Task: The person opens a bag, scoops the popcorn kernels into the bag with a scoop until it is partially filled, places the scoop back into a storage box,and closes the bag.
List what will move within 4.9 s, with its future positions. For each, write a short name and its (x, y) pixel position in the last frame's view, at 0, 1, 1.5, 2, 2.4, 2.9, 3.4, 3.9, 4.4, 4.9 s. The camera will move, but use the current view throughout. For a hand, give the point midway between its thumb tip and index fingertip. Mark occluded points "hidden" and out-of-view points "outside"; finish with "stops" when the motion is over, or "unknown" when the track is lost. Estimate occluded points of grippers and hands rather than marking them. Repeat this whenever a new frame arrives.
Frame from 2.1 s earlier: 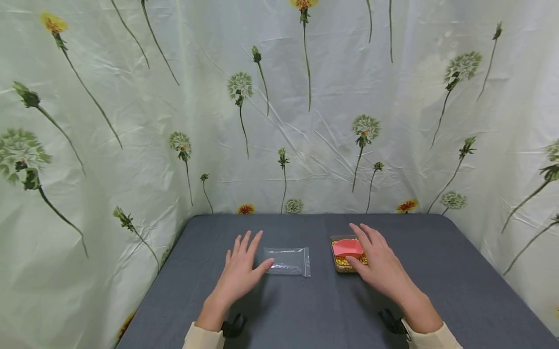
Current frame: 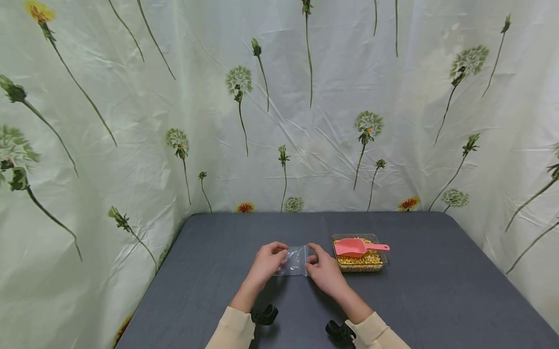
clear plastic zip bag: (293, 262) (294, 262) (297, 257) (301, 255) (303, 254) stops
left hand: (286, 252) (292, 249) (290, 244) (293, 245) (297, 247) (297, 247) (298, 247) stops
right hand: (305, 257) (303, 244) (301, 243) (301, 251) (300, 252) (299, 255) (300, 257) stops

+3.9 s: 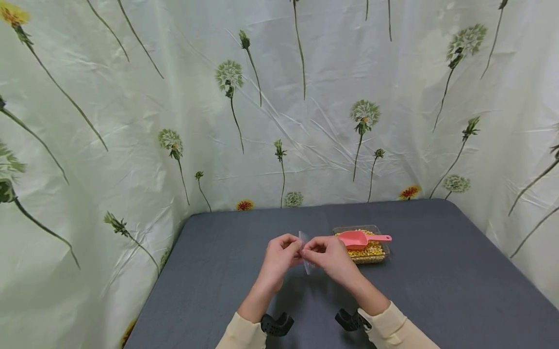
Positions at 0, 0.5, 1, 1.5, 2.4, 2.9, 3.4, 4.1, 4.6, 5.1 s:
left hand: (301, 244) (304, 243) (302, 243) (304, 246) (301, 246) (301, 251) (302, 254) (301, 251) (300, 251) (297, 255)

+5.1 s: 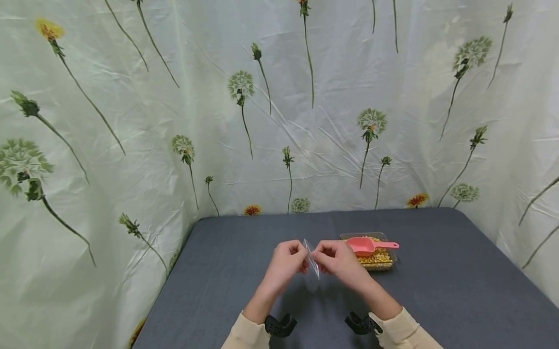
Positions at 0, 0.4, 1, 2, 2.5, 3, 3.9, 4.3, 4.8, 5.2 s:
left hand: (304, 258) (300, 262) (290, 262) (289, 260) (298, 252) (297, 248) (322, 253) stops
right hand: (310, 259) (314, 259) (322, 257) (327, 256) (329, 255) (327, 254) (326, 252) (325, 254) (325, 250) (326, 249)

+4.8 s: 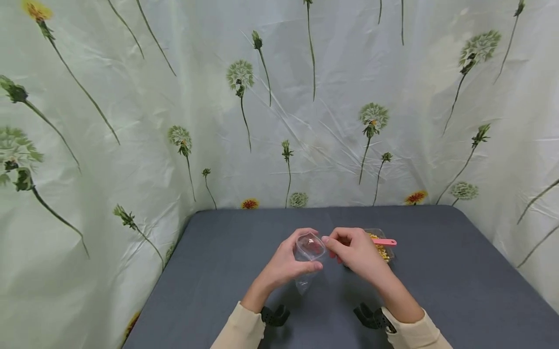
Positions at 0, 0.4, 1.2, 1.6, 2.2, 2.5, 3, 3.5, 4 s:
clear plastic zip bag: (307, 259) (306, 261) (304, 268) (302, 267) (302, 267) (298, 265) (289, 260) (290, 258) (291, 255)
pink plastic scoop: (377, 241) (377, 241) (377, 241) (377, 241) (364, 243) (364, 242) (364, 242) (369, 243) (379, 242)
left hand: (316, 250) (316, 250) (309, 247) (309, 246) (307, 244) (303, 243) (294, 240) stops
right hand: (322, 247) (324, 245) (349, 241) (369, 240) (378, 246) (374, 245) (371, 247) (375, 246) (386, 245)

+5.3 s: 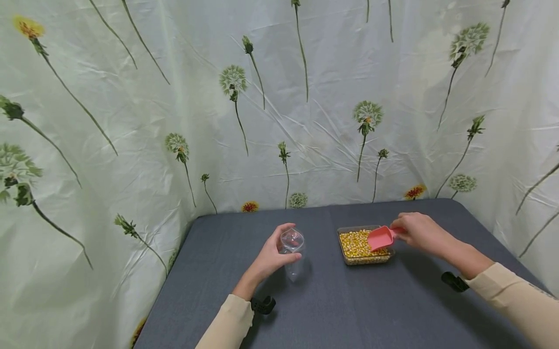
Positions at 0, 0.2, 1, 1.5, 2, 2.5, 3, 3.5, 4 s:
pink plastic scoop: (383, 237) (381, 238) (372, 242) (368, 243) (367, 244) (370, 245) (373, 246) stops
right hand: (392, 236) (390, 238) (378, 242) (371, 245) (371, 246) (380, 246) (385, 247) (388, 246) (389, 246)

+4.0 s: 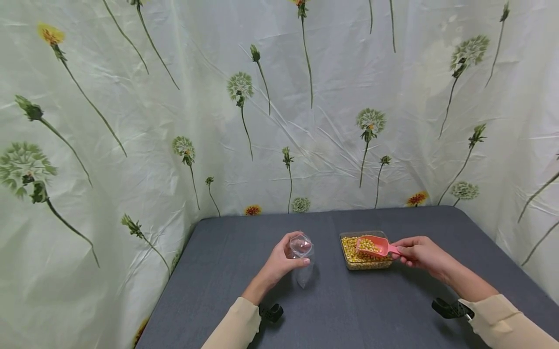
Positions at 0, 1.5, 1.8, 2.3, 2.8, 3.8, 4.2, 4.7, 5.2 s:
clear plastic zip bag: (302, 257) (316, 259) (328, 271) (334, 267) (337, 269) (329, 271) (326, 271) (324, 270) (314, 265)
pink plastic scoop: (376, 247) (368, 240) (360, 243) (366, 244) (368, 245) (368, 246) (368, 246) (371, 250) (366, 248)
scoopful of yellow popcorn kernels: (367, 245) (357, 238) (350, 243) (356, 243) (358, 244) (357, 245) (357, 245) (360, 249) (355, 248)
left hand: (304, 248) (316, 250) (322, 255) (337, 267) (341, 269) (327, 269) (324, 267) (320, 267) (309, 264)
right hand: (392, 250) (382, 242) (375, 244) (380, 246) (382, 247) (382, 248) (382, 248) (385, 252) (380, 250)

